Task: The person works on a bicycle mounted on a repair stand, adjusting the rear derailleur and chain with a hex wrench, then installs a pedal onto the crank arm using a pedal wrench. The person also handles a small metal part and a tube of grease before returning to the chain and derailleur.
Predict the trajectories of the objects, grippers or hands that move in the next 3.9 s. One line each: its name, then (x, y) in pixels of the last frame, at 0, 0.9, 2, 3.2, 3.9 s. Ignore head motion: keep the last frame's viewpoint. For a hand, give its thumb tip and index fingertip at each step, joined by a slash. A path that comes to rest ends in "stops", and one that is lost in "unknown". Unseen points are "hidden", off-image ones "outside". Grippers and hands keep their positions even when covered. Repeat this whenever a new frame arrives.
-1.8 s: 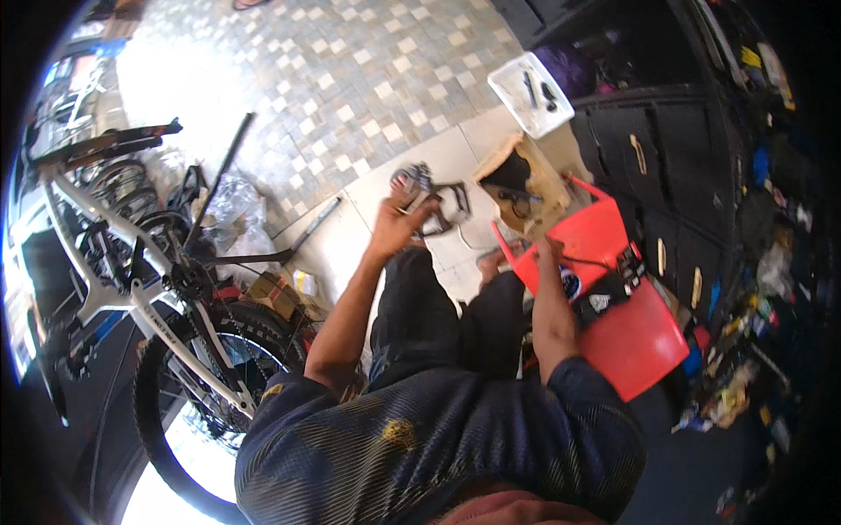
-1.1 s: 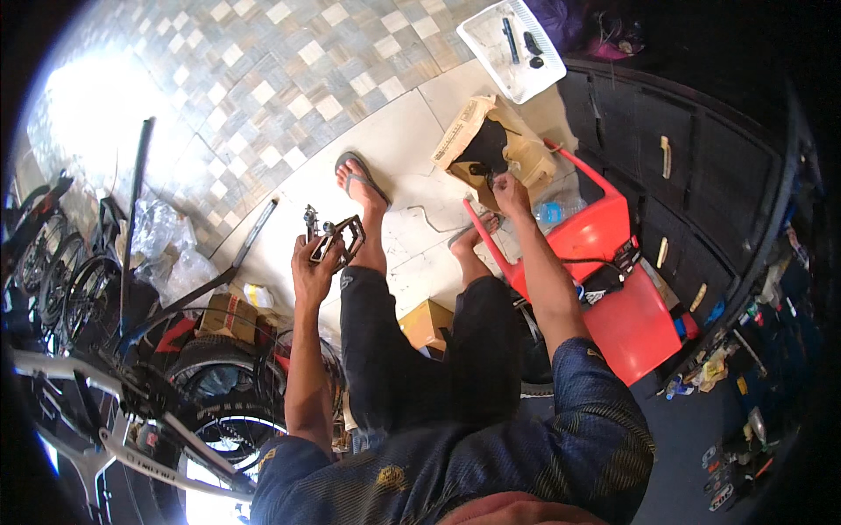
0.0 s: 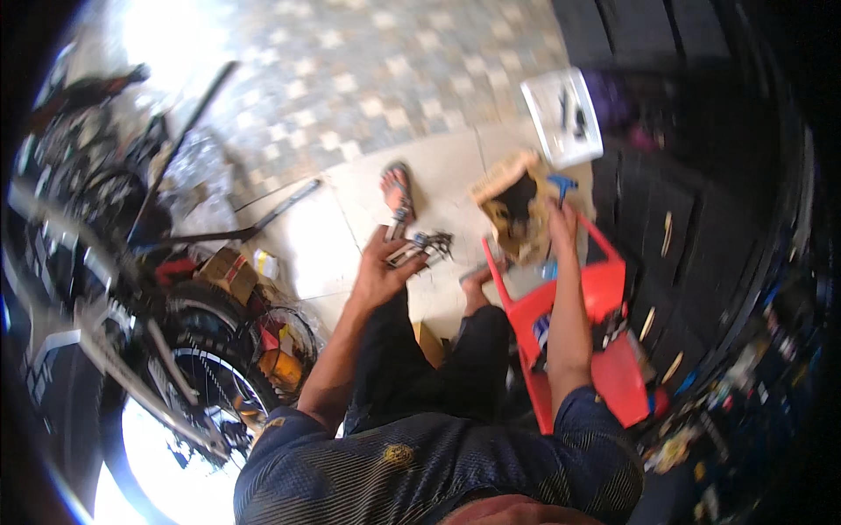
bronze platform pedal: (398, 224) (182, 219) (115, 263) (158, 211) (154, 209)
bronze platform pedal: (423, 249) (176, 188) (90, 159) (146, 183) (143, 181)
blue T-handle hex wrench: (561, 192) (190, 108) (79, 114) (131, 159) hidden
left hand: (422, 260)/(414, 247) (136, 233)/(150, 204) (106, 276)/(117, 259) (140, 189)/(151, 182) (138, 186)/(147, 179)
right hand: (547, 196)/(544, 198) (190, 139)/(195, 138) (73, 134)/(90, 133) (129, 166)/(143, 166) (119, 183)/(118, 185)

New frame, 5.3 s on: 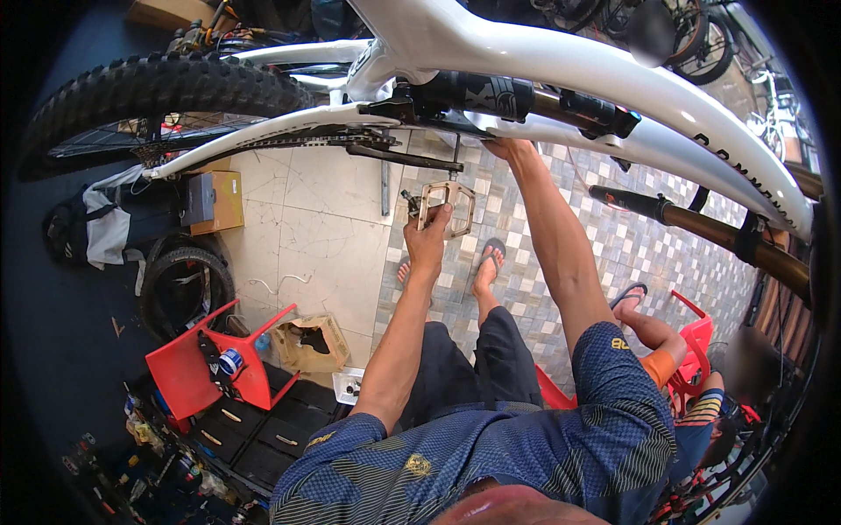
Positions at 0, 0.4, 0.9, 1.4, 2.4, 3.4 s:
bronze platform pedal: (413, 206) (412, 207) (414, 205) (429, 204) (443, 197) (450, 197)
bronze platform pedal: (447, 210) (446, 210) (448, 210) (460, 224) (467, 219) (476, 225)
blue T-handle hex wrench: (457, 147) (456, 148) (462, 147) (478, 140) (460, 148) (460, 149)
left hand: (446, 206)/(447, 209) (447, 208)/(445, 210) (449, 208)/(447, 208) (460, 224)/(457, 223) (471, 224)/(466, 219) (479, 230)/(472, 223)
right hand: (482, 108)/(481, 105) (473, 113)/(469, 107) (481, 111)/(484, 106) (508, 112)/(508, 108) (484, 112)/(483, 107) (475, 122)/(471, 114)

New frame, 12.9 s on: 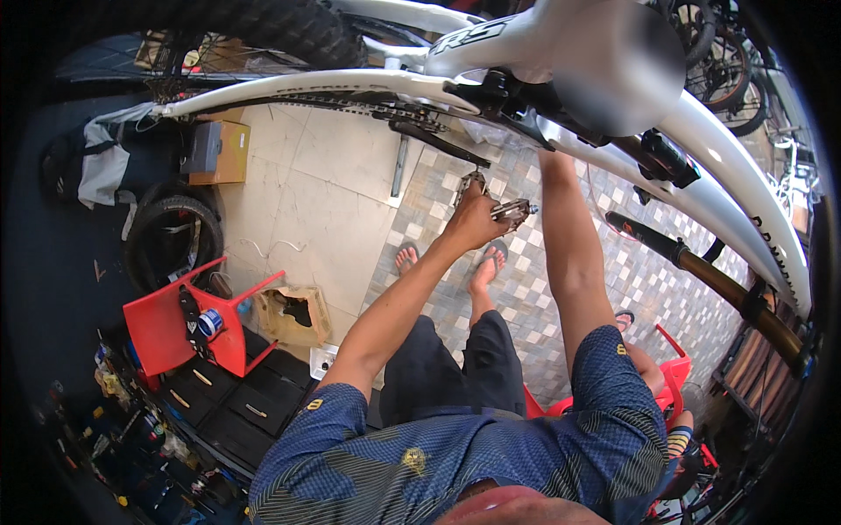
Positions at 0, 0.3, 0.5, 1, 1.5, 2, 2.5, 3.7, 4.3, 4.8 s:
bronze platform pedal: (470, 192) (474, 197) (474, 197) (473, 187) (447, 174) (418, 168) (421, 175) hidden hidden hidden
bronze platform pedal: (510, 214) (468, 244) (401, 270) (312, 294) (283, 261) (108, 184) hidden outside outside outside
blue T-handle hex wrench: hidden hidden (508, 201) (477, 193) (449, 187) (423, 182) (432, 215) (387, 232) (393, 169) (394, 152)
black crank arm: (444, 146) (444, 146) (444, 146) (452, 141) (437, 137) (421, 126) (433, 132) hidden hidden hidden
rear bicycle wheel with knobby tire: (197, 52) (197, 52) (197, 52) (193, 41) (187, 33) (178, 43) (218, 19) stops
left hand: (507, 225)/(497, 212) (466, 248)/(465, 232) (399, 274)/(401, 260) (311, 295)/(313, 284) (274, 269)/(286, 254) (96, 212)/(99, 168) unknown

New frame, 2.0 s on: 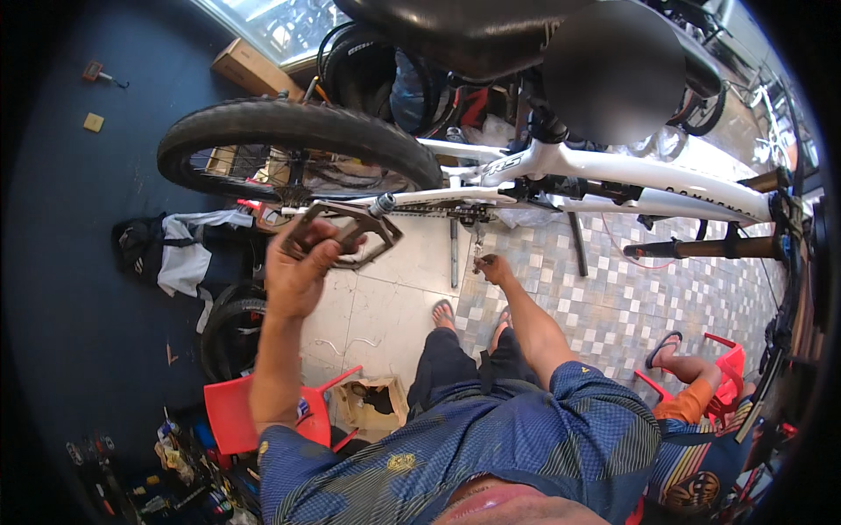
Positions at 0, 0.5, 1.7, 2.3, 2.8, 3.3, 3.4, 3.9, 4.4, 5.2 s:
bronze platform pedal: (342, 235) (252, 14) (460, 90) (465, 108) stops
blue T-handle hex wrench: (484, 262) (497, 282) (475, 290) (473, 247) (472, 236) (469, 233) (468, 228) (464, 227) stops
rear bicycle wheel with knobby tire: (297, 160) (359, 148) stops
left hand: (332, 249)/(328, 226) (228, 9)/outside (469, 93)/(472, 92) (473, 113)/(472, 106) (476, 117)/(475, 110) (476, 118)/(473, 104) (475, 117)/(472, 103) (475, 117)/(472, 102) (475, 116)/(472, 101) (469, 119)/(465, 102)
right hand: (474, 261)/(480, 266) (489, 287)/(491, 277) (476, 293)/(475, 295) (472, 241)/(472, 244) (469, 228)/(470, 232) (463, 231)/(469, 230) (463, 229)/(474, 228) (470, 226)/(490, 225) (465, 230)/(458, 229) (469, 229)/(480, 229)

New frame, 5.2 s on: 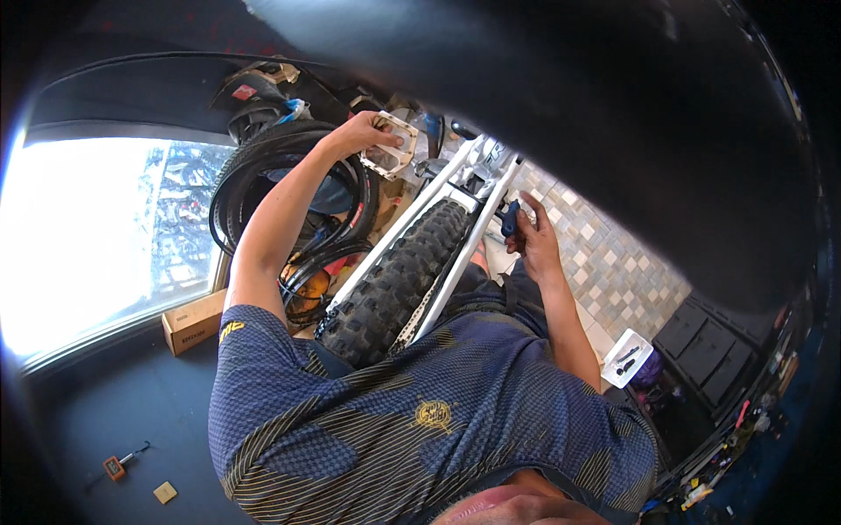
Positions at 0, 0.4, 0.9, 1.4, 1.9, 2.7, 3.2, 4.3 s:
right hand: (519, 211)/(516, 199) (519, 211)/(508, 209) (519, 211)/(517, 194) (523, 212)/(513, 205) (513, 219)/(519, 197) (511, 222)/(515, 201) (510, 228)/(517, 198) (491, 221)/(496, 219)

